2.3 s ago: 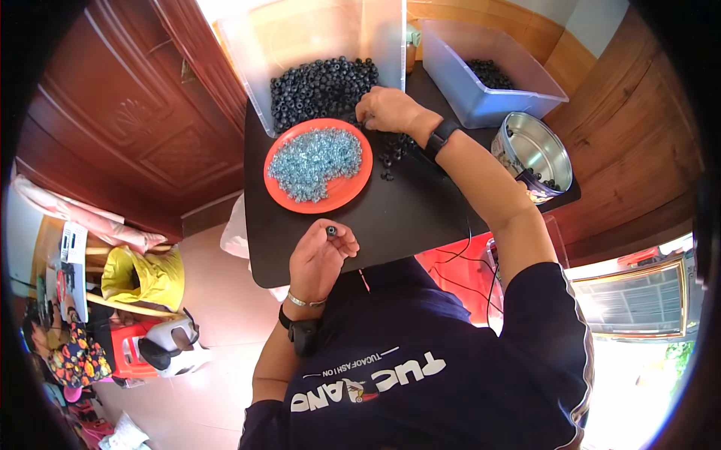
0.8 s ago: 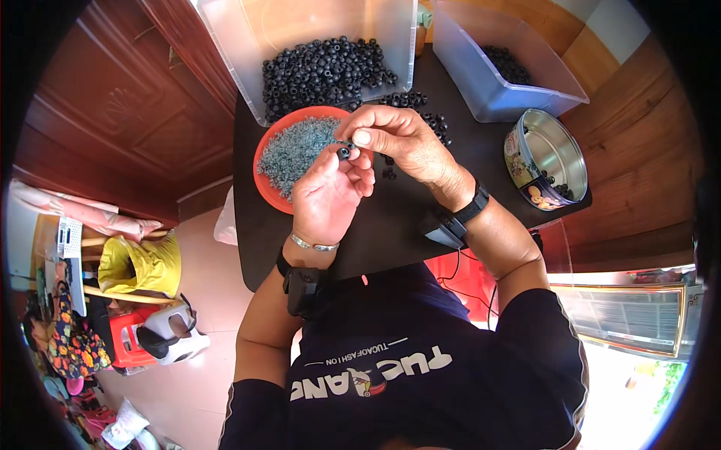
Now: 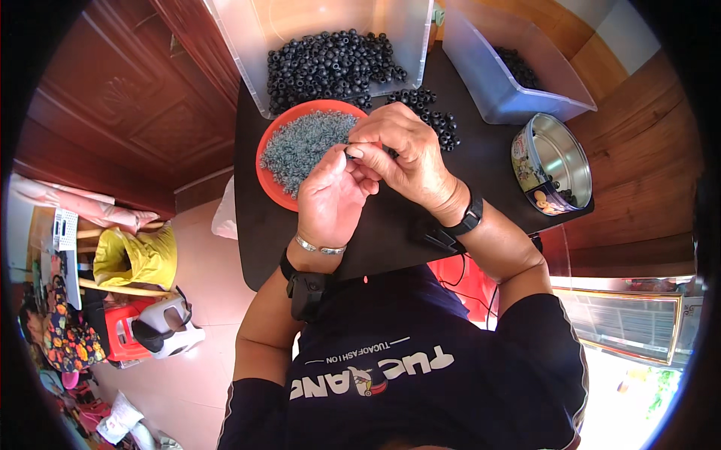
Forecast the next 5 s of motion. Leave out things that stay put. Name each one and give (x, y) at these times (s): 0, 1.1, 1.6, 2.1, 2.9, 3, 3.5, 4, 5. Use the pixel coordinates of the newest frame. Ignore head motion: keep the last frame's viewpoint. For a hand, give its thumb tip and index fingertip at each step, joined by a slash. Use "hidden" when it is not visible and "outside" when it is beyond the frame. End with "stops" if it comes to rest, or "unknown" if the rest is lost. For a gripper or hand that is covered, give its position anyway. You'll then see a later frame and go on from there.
black plastic bead shell: (348, 153) (348, 151) (424, 81) (500, 24) hidden hidden hidden hidden hidden
left hand: (335, 151)/(356, 150) (335, 150)/(355, 141) (322, 161)/(343, 140) (326, 152)/(356, 141) (333, 150)/(358, 154) (334, 151)/(359, 154) (351, 155)/(374, 152) (342, 154)/(362, 152) (352, 157)/(366, 155)
right hand: (353, 156)/(358, 139) (360, 162)/(353, 140) (355, 173)/(349, 155) (496, 38)/(503, 22) (432, 96)/(429, 90) (429, 99)/(425, 89) (378, 167)/(354, 149) (370, 166)/(365, 149) (374, 159)/(366, 148)

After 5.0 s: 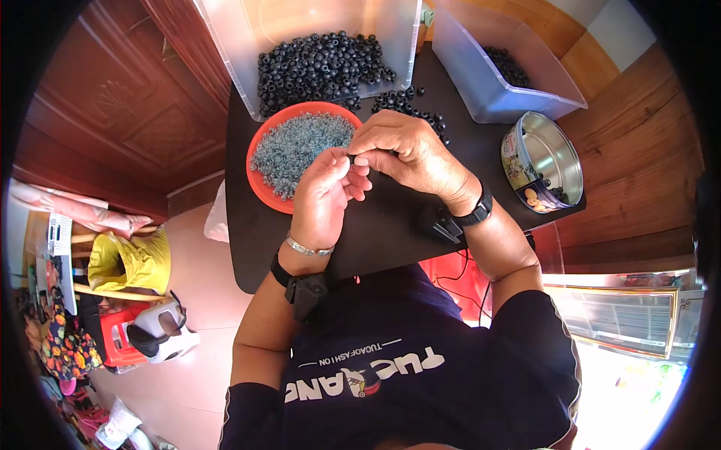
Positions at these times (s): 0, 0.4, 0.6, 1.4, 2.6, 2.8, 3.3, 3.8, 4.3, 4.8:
black plastic bead shell: (350, 159) (351, 158) (314, 145) (278, 203) (319, 186) (324, 188) (335, 192) (282, 124) stops
left hand: (340, 158)/(355, 156) (338, 156)/(352, 161) (299, 147)/(317, 147) (265, 205)/(286, 201) (304, 190)/(325, 187) unknown
right hand: (362, 160)/(355, 149) (362, 155)/(359, 147) (378, 135)/(377, 128) (348, 164)/(343, 160) (331, 170)/(321, 171) (329, 181)/(322, 180) (340, 184)/(335, 181) (427, 73)/(418, 65) (423, 104)/(410, 101) (379, 91)/(372, 89)

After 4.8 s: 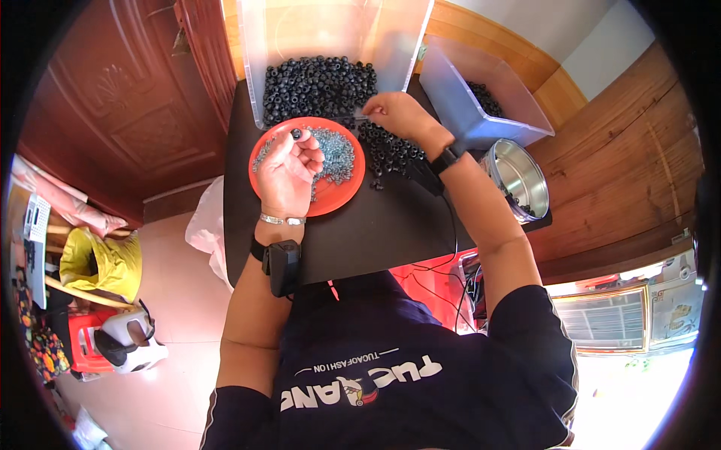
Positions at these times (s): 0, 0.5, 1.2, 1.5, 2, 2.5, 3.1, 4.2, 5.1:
black plastic bead shell: (296, 134) (302, 135) (304, 138) (313, 138) (322, 148) (324, 150) (331, 149) stops
small black plastic cap: hidden hidden (359, 118) (339, 137) (340, 139) (345, 136) (337, 144) hidden hidden
left hand: (283, 133)/(300, 136) (290, 134)/(305, 138) (292, 137)/(309, 142) (298, 139)/(317, 144) (308, 146)/(328, 149) (307, 146)/(328, 149) (313, 148)/(333, 149) (317, 150)/(333, 144) (319, 151)/(339, 146)
right hand: (373, 115)/(367, 113) (352, 114)/(355, 104) (364, 112)/(354, 113) (347, 137)/(338, 132) (345, 142)/(335, 134) (353, 134)/(338, 131) (345, 144)/(331, 140) (334, 164)/(335, 140) (331, 164)/(334, 142)

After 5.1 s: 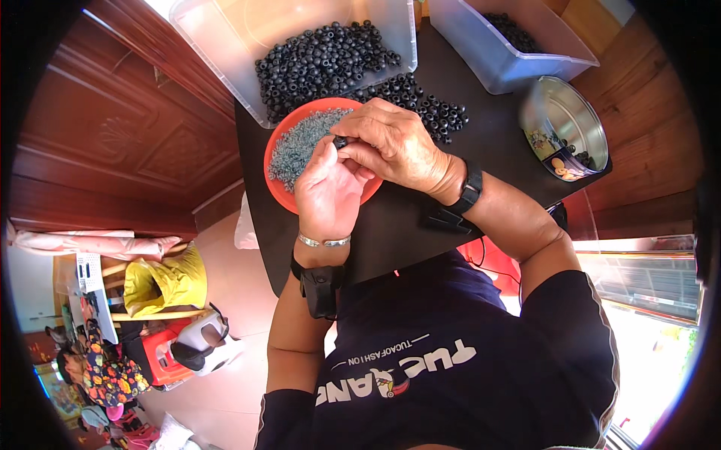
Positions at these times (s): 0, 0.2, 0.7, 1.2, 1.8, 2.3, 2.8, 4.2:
right hand: (346, 154)/(341, 130) (348, 153)/(342, 128) (349, 149)/(342, 130) (353, 137)/(344, 130) (351, 142)/(349, 130) (350, 155)/(342, 130) (351, 156)/(341, 135) (352, 164)/(335, 134)

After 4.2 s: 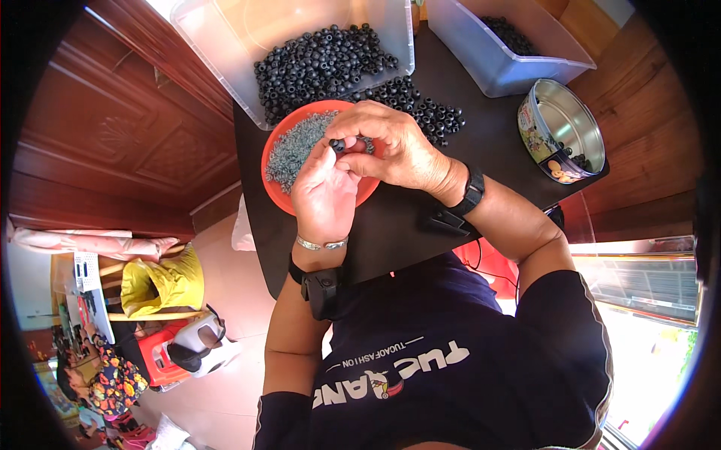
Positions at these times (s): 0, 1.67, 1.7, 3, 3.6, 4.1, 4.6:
black plastic bead shell: hidden hidden hidden (345, 148) (343, 147) (340, 142) (266, 208)
left hand: (321, 148)/(340, 131) (314, 145)/(331, 142) (313, 145)/(330, 142) (330, 146)/(347, 142) (325, 144)/(342, 140) (321, 145)/(338, 141) (254, 213)/(273, 208)
right hand: (348, 166)/(331, 137) (432, 47)/(430, 37) (417, 59)/(414, 50) (355, 155)/(340, 139) (355, 153)/(340, 139) (351, 150)/(339, 135) (351, 166)/(343, 164)

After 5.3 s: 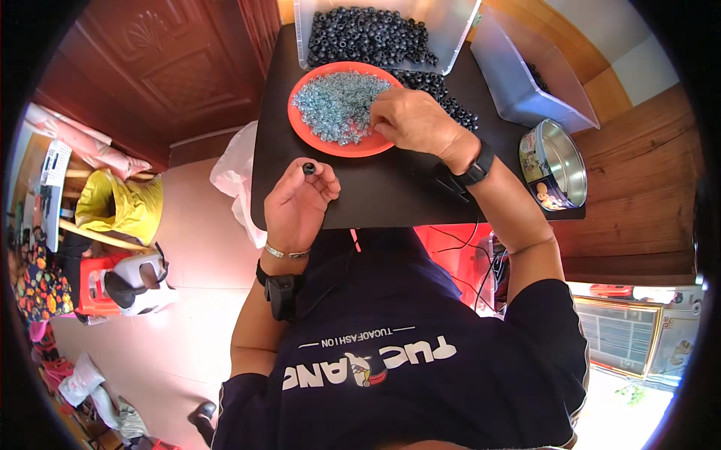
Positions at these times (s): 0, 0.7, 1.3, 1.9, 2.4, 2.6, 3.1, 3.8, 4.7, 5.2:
black plastic bead shell: (309, 169) (309, 169) (311, 169) (344, 130) (349, 137) (347, 134) (359, 133) (345, 155) (327, 165) (326, 169)
small clear blue insert: hidden hidden hidden (364, 97) (353, 129) hidden hidden hidden hidden hidden
left hand: (298, 169)/(314, 170) (298, 169)/(314, 171) (299, 168)/(315, 171) (326, 132)/(349, 135) (334, 136)/(355, 139) (335, 133)/(351, 133) (348, 132)/(365, 123) (330, 155)/(349, 156) (315, 163)/(332, 165) (316, 168)/(334, 169)
right hand: (381, 125)/(382, 124) (373, 129)/(369, 128) (370, 126)/(368, 122) (370, 100)/(362, 95) (363, 135)/(362, 127) (364, 140)/(362, 127) (372, 142)/(367, 123) (470, 105)/(470, 97) (439, 129)/(438, 124) (419, 137)/(414, 130)

